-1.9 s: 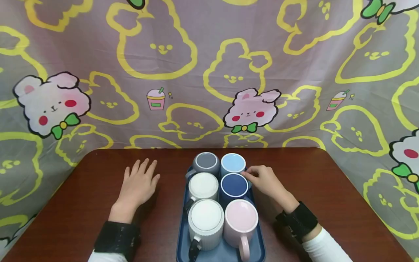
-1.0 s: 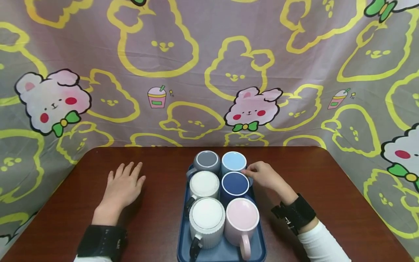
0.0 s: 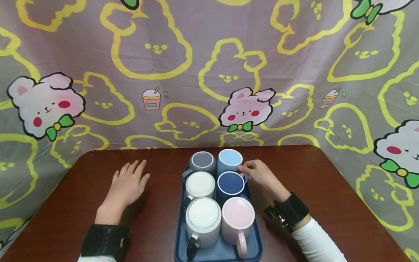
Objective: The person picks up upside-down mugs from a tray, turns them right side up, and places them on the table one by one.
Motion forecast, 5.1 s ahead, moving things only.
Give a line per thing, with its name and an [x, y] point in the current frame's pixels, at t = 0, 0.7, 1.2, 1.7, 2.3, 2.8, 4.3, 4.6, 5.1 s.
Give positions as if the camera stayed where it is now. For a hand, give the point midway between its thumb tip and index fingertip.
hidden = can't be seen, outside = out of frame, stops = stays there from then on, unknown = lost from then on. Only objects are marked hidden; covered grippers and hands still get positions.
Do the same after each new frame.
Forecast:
light blue mug: [230, 162] [232, 149] [234, 140] [235, 130] [235, 120] [235, 116] [232, 113] stops
left hand: [141, 166] [158, 159] [180, 152] [196, 153] [210, 148] [228, 140] [219, 128] [218, 126] [215, 127]
right hand: [230, 169] [233, 154] [235, 145] [236, 137] [238, 130] [241, 127] [232, 131] stops

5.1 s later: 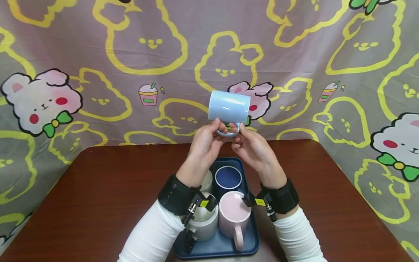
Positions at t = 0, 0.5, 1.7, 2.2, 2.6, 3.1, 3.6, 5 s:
light blue mug: [229, 108] [223, 109] [183, 117] [174, 124] [168, 130] [162, 138] [160, 141] [151, 145]
left hand: [211, 122] [203, 121] [169, 126] [163, 132] [158, 138] [153, 143] [152, 146] [143, 149]
right hand: [226, 126] [223, 127] [236, 141] [240, 146] [244, 149] [250, 150] [254, 154] [262, 159]

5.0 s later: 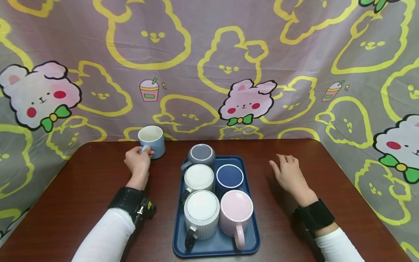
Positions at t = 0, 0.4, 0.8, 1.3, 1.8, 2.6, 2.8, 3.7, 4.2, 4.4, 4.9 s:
gray mug: [202, 156] [202, 156] [202, 156] [202, 156] [202, 156] [202, 156] [202, 156] [201, 155] [201, 156] [201, 154] [198, 145]
left hand: [143, 146] [141, 147] [139, 148] [136, 148] [158, 140] [181, 158] [181, 162] [182, 164] [182, 163] [181, 162] [181, 153]
right hand: [263, 158] [265, 158] [265, 158] [264, 158] [260, 157] [253, 156] [252, 156] [244, 155] [242, 155] [242, 155] [237, 154]

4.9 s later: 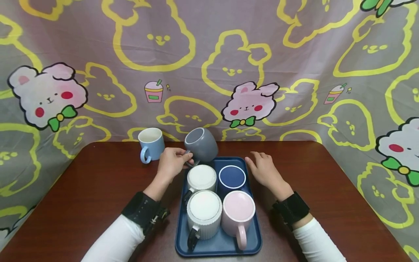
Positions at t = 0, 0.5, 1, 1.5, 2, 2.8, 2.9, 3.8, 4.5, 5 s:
gray mug: [201, 146] [200, 138] [203, 128] [211, 123] [219, 117] [224, 114] [225, 114] [225, 115] [222, 115] [220, 114]
left hand: [184, 154] [183, 147] [186, 139] [195, 134] [203, 129] [209, 127] stops
right hand: [239, 155] [233, 152] [228, 149] [224, 145] [219, 139] [217, 134] [217, 133] [218, 133] [217, 130] [217, 128]

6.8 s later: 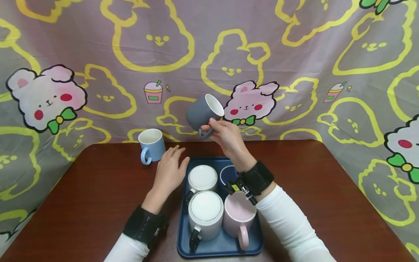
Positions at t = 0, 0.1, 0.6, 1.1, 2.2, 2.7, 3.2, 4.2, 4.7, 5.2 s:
gray mug: [204, 114] [204, 113] [198, 115] [191, 118] [180, 128] [178, 129] [177, 130] [174, 130] [174, 132] [174, 136]
left hand: [179, 152] [178, 154] [174, 158] [172, 160] unknown
right hand: [200, 122] [199, 122] [192, 122] [184, 123] [173, 128] [169, 128] [170, 128] [165, 128] [165, 131] unknown

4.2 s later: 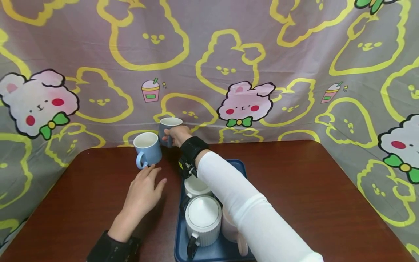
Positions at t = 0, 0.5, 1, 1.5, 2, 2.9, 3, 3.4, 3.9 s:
gray mug: [170, 132] [170, 135] [170, 139] [170, 142] stops

